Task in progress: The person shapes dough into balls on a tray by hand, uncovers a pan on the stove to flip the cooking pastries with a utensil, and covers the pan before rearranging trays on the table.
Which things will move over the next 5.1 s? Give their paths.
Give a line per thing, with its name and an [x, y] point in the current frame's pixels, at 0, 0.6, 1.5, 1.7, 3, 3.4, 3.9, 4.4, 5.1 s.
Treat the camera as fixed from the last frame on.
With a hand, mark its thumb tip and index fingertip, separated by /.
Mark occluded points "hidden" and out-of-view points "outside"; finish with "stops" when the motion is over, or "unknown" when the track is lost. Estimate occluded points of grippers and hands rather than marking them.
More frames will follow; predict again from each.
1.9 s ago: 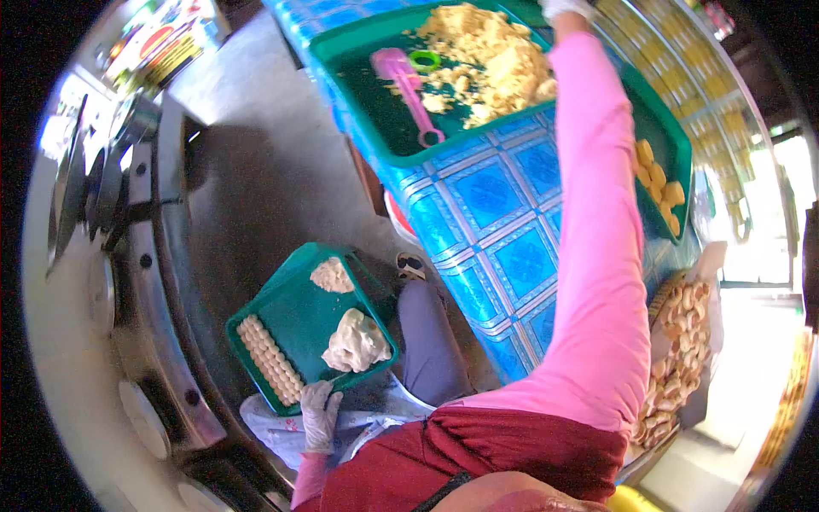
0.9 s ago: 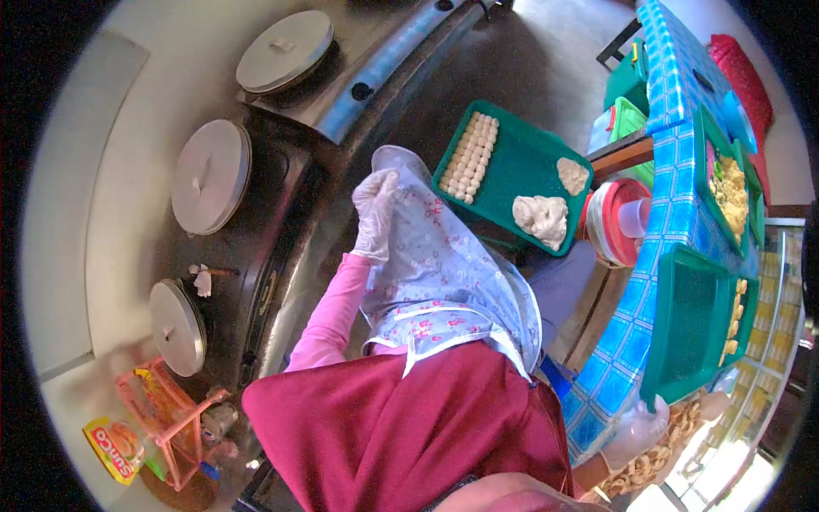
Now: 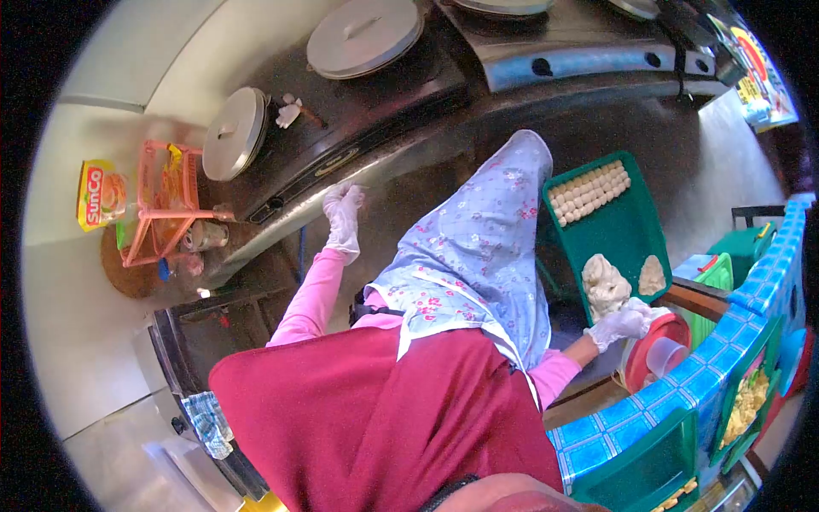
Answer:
left hand: [357, 185]/[356, 180] [505, 150]/[496, 125] [522, 100]/[516, 100] [535, 99]/[528, 100] [550, 72]/[537, 80] [444, 126]/[436, 140] [413, 117]/[410, 129] [400, 119]/[399, 130] [409, 118]/[408, 131]
right hand: [640, 306]/[637, 304] [663, 304]/[670, 297] [649, 325]/[649, 321] [645, 328]/[645, 324] [653, 314]/[649, 313] [651, 318]/[648, 315] [645, 320]/[644, 314] [641, 327]/[639, 321] [645, 309]/[641, 309]

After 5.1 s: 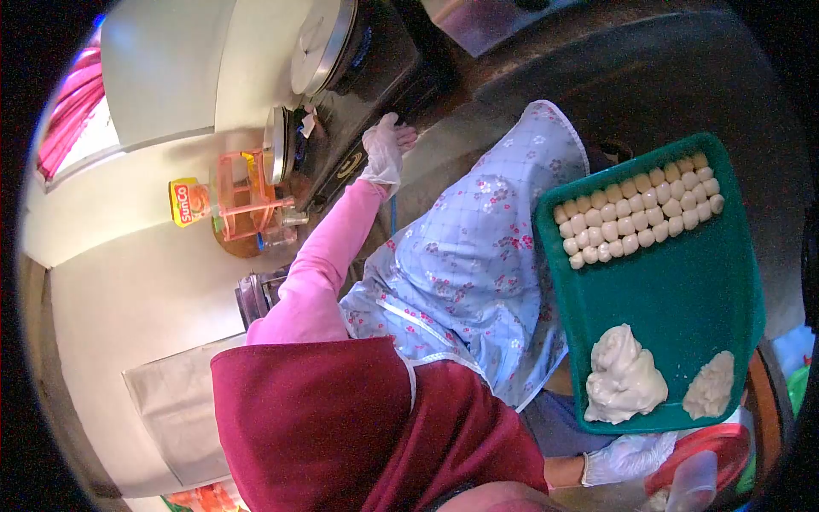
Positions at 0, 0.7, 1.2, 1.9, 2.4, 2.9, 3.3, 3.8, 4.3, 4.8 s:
round aluminium pan lid with handle: [320, 42] [320, 42] [291, 51] [284, 51] [263, 133] [294, 106] [277, 117] stops
small metal spatula with wooden handle: hidden [317, 120] [317, 120] [317, 120] [317, 120] [313, 128] [310, 135] [339, 138] [357, 102] [353, 21]
left hand: [393, 113]/[403, 124] [299, 71]/[300, 71] [281, 54]/[280, 50] [270, 51]/[268, 47] [255, 138]/[251, 135] [281, 101]/[279, 100] [307, 143]/[301, 144] [326, 161]/[333, 165] [312, 184]/[302, 172] [327, 43]/[321, 31]
right hand: [671, 433]/[671, 426] [671, 446]/[681, 434] [664, 447]/[660, 445] [653, 449]/[654, 441] [659, 437]/[668, 419] [649, 434]/[655, 424] [589, 465]/[572, 459] [480, 335]/[506, 321] [304, 166]/[313, 156] [303, 42]/[325, 36]

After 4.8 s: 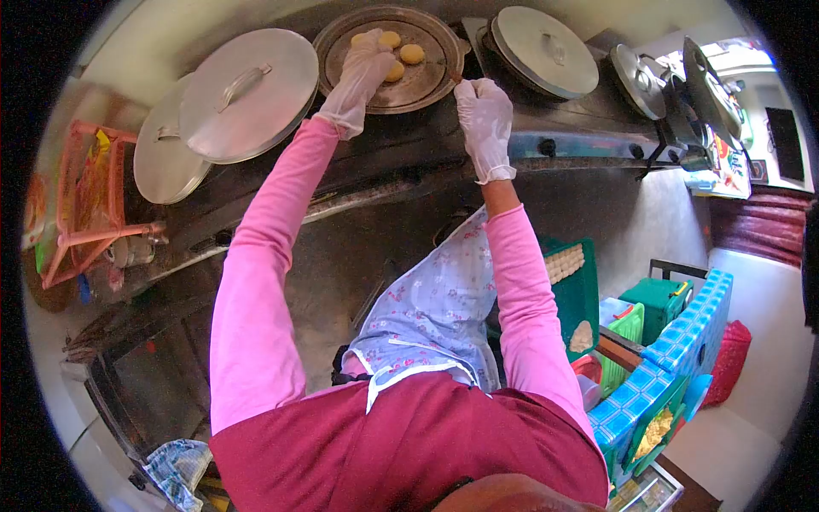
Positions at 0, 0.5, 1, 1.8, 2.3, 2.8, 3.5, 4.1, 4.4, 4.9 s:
small metal spatula with wooden handle: [454, 77] [457, 69] [448, 82] [439, 52] [411, 55] [407, 73] [412, 68] [436, 89] [446, 86] [454, 85]
small round pastry: [360, 40] [360, 40] [360, 40] [364, 37] [367, 36] [379, 44] stops
left hand: [388, 56]/[381, 35] [379, 49]/[379, 34] [394, 53]/[397, 39] [368, 36]/[366, 21] [368, 38]/[355, 32] [370, 55]/[356, 56] [374, 60]/[368, 57] [380, 63]/[378, 57] [366, 60]/[369, 48] [383, 73]/[389, 61]
right hand: [463, 82]/[468, 91] [469, 79]/[470, 84] [466, 92]/[468, 97] [451, 56]/[452, 64] [422, 55]/[423, 65] [424, 73]/[429, 80] [427, 68]/[436, 78] [457, 99]/[459, 106] [472, 101]/[470, 104] [463, 92]/[468, 98]

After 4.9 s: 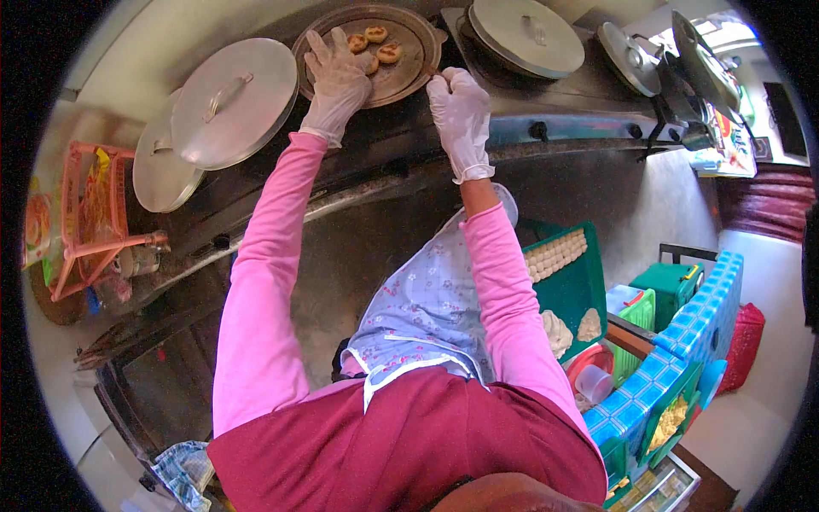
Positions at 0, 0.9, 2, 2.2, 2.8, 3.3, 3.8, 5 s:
round aluminium pan lid with handle: [233, 102] [233, 102] [235, 103] [236, 96] [367, 45] stops
small metal spatula with wooden handle: [431, 74] [388, 58] [396, 72] [415, 67] [608, 221] [630, 300] [617, 342] [606, 351]
left hand: [360, 70]/[365, 58] [279, 64]/[270, 46] [227, 93]/[223, 82] [230, 79]/[224, 72] [374, 27]/[358, 18] [377, 31]/[364, 28] [389, 171]/[380, 177] [378, 158]/[371, 160]
right hand: [435, 78]/[441, 84] [386, 60]/[399, 65] [395, 77]/[403, 78] [432, 78]/[435, 81] [609, 254]/[613, 245] [624, 327]/[620, 322] [598, 346]/[603, 340] [592, 356]/[590, 350]

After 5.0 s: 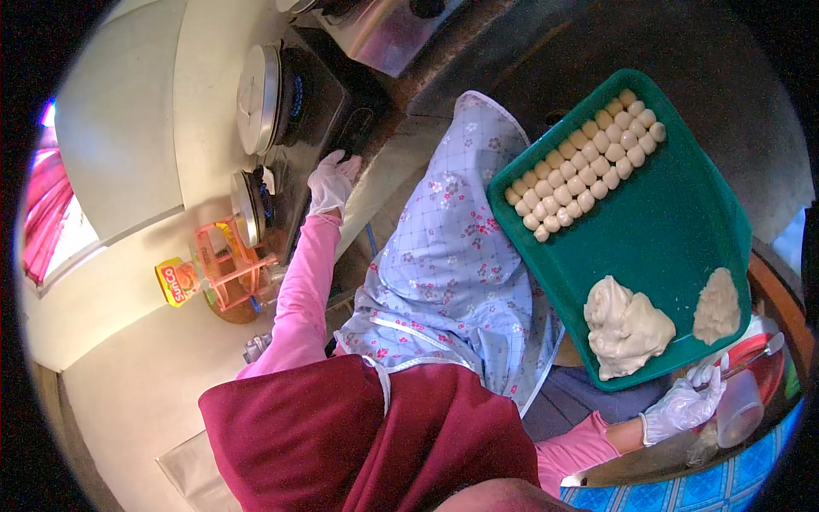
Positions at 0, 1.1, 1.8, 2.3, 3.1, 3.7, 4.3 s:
round aluminium pan lid with handle: outside outside outside outside [200, 69] [206, 112] outside
small metal spatula with wooden handle: [747, 362] [746, 356] [746, 357] [743, 361] [733, 371] [740, 398] [691, 398]
left hand: [335, 152]/[341, 153] [337, 152]/[343, 151] [351, 115]/[356, 122] outside [187, 85]/[186, 89] [191, 127]/[196, 129] outside
right hand: [718, 369]/[724, 354] [719, 368]/[718, 360] [721, 365]/[726, 354] [719, 363]/[721, 362] [715, 375]/[714, 366] [699, 400]/[715, 385] [672, 425]/[674, 401]

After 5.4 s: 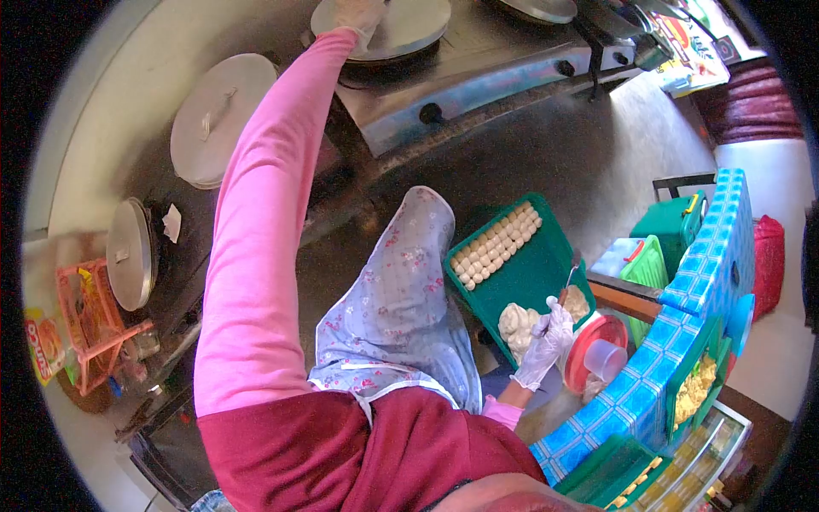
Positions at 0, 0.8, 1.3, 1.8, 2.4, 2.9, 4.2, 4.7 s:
small metal spatula with wooden handle: [567, 284] [601, 376] outside outside hidden hidden hidden hidden
left hand: outside [496, 156]/[494, 153] [508, 309]/[509, 303] [498, 305]/[493, 301] [489, 301]/[489, 296] [492, 333]/[496, 329] [524, 326]/[529, 328] [505, 304]/[508, 302]
right hand: [559, 308]/[553, 303] [586, 402]/[584, 394] outside outside outside [526, 321]/[528, 317] [546, 378]/[547, 369] [526, 335]/[552, 323]

